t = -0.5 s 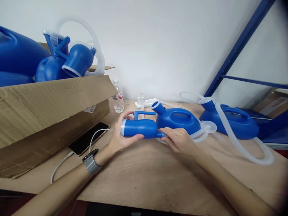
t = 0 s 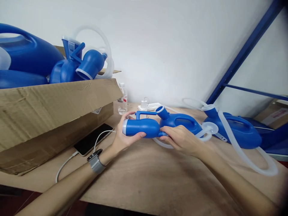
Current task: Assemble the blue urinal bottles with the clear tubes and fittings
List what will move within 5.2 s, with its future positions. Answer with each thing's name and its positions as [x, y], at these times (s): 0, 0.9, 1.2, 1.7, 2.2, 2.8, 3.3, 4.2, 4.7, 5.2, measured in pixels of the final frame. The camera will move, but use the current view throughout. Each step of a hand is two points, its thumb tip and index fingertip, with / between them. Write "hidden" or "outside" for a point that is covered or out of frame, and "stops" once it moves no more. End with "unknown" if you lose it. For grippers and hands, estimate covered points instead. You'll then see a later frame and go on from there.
blue funnel receiver with handle: [142, 128] [142, 126] [143, 128] [139, 123] [141, 124] [141, 125] [142, 126] [146, 129] stops
clear tube with screw cap: [206, 138] [204, 137] [204, 139] [192, 128] [192, 131] [193, 132] [193, 133] [195, 135] [195, 129] [194, 126]
left hand: [146, 134]/[135, 114] [145, 131]/[134, 111] [147, 135]/[134, 112] [142, 125]/[131, 111] [143, 127]/[131, 112] [143, 128]/[132, 113] [145, 130]/[134, 114] [149, 136]/[138, 117] [147, 130]/[137, 120] [146, 127]/[137, 119]
right hand: [161, 137]/[161, 136] [163, 133]/[161, 130] [163, 136]/[161, 134] [166, 138]/[161, 134] [162, 130]/[157, 128] [161, 131]/[157, 132] [160, 134]/[157, 135] [159, 135]/[156, 137] [162, 131]/[159, 133] [162, 131]/[158, 132]

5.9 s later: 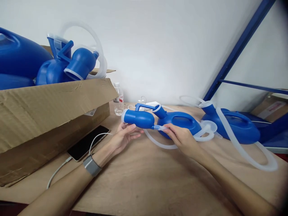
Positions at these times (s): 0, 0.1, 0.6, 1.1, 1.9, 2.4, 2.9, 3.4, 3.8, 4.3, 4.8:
blue funnel receiver with handle: [140, 119] [142, 120] [138, 121] [129, 125] [136, 117] [137, 117] [136, 117] [135, 117] [137, 116] [136, 122] [129, 119]
clear tube with screw cap: [203, 139] [203, 140] [200, 144] [194, 143] [192, 145] [190, 145] [190, 146] [190, 147] [191, 147] [202, 144] [197, 138]
left hand: [138, 124]/[134, 120] [139, 124]/[138, 125] [146, 132]/[144, 127] [152, 139]/[151, 137] [151, 135]/[152, 134] [150, 135]/[151, 139] [151, 137]/[152, 144] [154, 137]/[154, 143] [153, 137]/[154, 141] [140, 126]/[135, 123] [129, 118]/[131, 120]
right hand: [164, 129]/[161, 131] [166, 128]/[163, 132] [156, 135]/[152, 133] [152, 136]/[151, 135] [154, 134]/[154, 140] [153, 135]/[153, 144] [153, 136]/[151, 143] [151, 136]/[149, 142] [152, 135]/[149, 140] [154, 140]/[152, 132] [165, 152]/[155, 133]

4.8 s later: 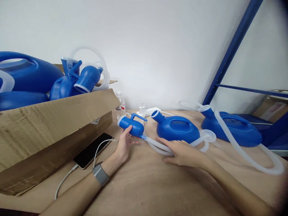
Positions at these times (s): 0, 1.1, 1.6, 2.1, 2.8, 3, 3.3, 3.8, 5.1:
blue funnel receiver with handle: [132, 126] [148, 111] [172, 95] [169, 106] [169, 112] stops
clear tube with screw cap: [198, 143] [183, 78] [194, 79] [197, 87] [191, 83] [203, 76] [192, 72] [147, 114] [139, 107]
blue urinal bottle: [178, 129] [178, 129] [178, 129] [178, 129] [178, 129] [178, 129] [178, 129] [178, 129] [179, 140]
left hand: [132, 124]/[133, 126] [136, 127]/[149, 131] [147, 141]/[158, 146] [149, 142]/[157, 147] [152, 147]/[157, 149] [155, 151]/[157, 149] [155, 150]/[158, 144] [148, 150]/[153, 132] [143, 110]/[143, 109]
right hand: [168, 158]/[157, 139] [183, 80]/[187, 85] [187, 79]/[189, 83] [187, 84]/[193, 82] [185, 78]/[188, 77] [197, 71]/[202, 65] [180, 67]/[179, 60] [136, 105]/[137, 95] [170, 128]/[168, 123]

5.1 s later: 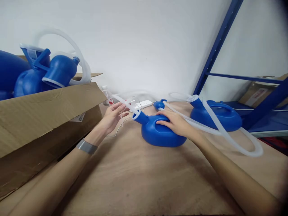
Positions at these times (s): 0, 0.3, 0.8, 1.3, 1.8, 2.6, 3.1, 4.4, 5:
clear tube with screw cap: [122, 101] [124, 105] [122, 101] [120, 105] [119, 109] [114, 109] [118, 120] [115, 123] [113, 118]
blue urinal bottle: [163, 131] [165, 132] [164, 132] [165, 133] [166, 134] [169, 134] [169, 134] [171, 135] [172, 135]
left hand: [126, 103]/[129, 103] [131, 113]/[131, 103] [141, 123]/[140, 110] [141, 121]/[140, 114] [144, 115]/[141, 109] [149, 118]/[149, 111] [142, 119]/[138, 113] [141, 111]/[141, 117] [137, 115]/[136, 121]

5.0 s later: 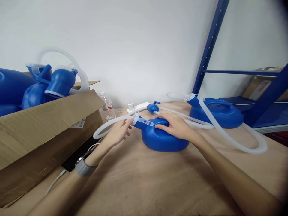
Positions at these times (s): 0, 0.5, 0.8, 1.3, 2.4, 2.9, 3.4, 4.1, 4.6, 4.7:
clear tube with screw cap: [110, 122] [110, 125] [106, 125] [106, 129] [106, 129] [106, 129] [106, 129] [106, 129] [112, 52] [114, 53]
blue urinal bottle: [164, 136] [164, 137] [163, 136] [163, 136] [164, 137] [164, 137] [164, 137] [166, 139] [159, 104] [162, 101]
left hand: [133, 118]/[134, 124] [133, 115]/[133, 111] [135, 120]/[134, 126] [143, 121]/[142, 124] [147, 119]/[140, 124] [144, 120]/[140, 124] [144, 119]/[141, 123] [129, 138]/[136, 135] [128, 141]/[134, 134] [129, 142]/[134, 134]
right hand: [155, 125]/[154, 119] [154, 125]/[153, 120] [154, 125]/[154, 120] [154, 126]/[154, 120] [146, 120]/[155, 126] [146, 122]/[157, 126] [146, 120]/[156, 126] [151, 127]/[158, 124] [169, 93]/[170, 92] [173, 91]/[172, 89]

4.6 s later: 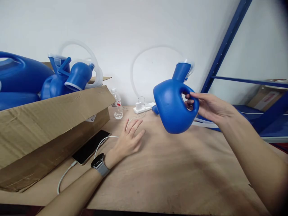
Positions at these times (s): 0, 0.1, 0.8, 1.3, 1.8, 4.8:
clear tube with screw cap: [146, 50] [147, 51] [162, 48] [153, 63] [146, 78] [131, 91]
blue urinal bottle: [175, 105] [177, 102] [171, 106] [172, 105] [173, 111] [168, 112]
left hand: [139, 139]/[145, 132] [140, 140]/[146, 132] [140, 138]/[139, 136] [140, 138]/[139, 137] [140, 139]/[139, 136] [141, 139]/[141, 124]
right hand: [187, 95]/[188, 94] [189, 93]/[190, 91] [180, 99]/[182, 97] [174, 97]/[179, 91] [169, 100]/[170, 97] unknown

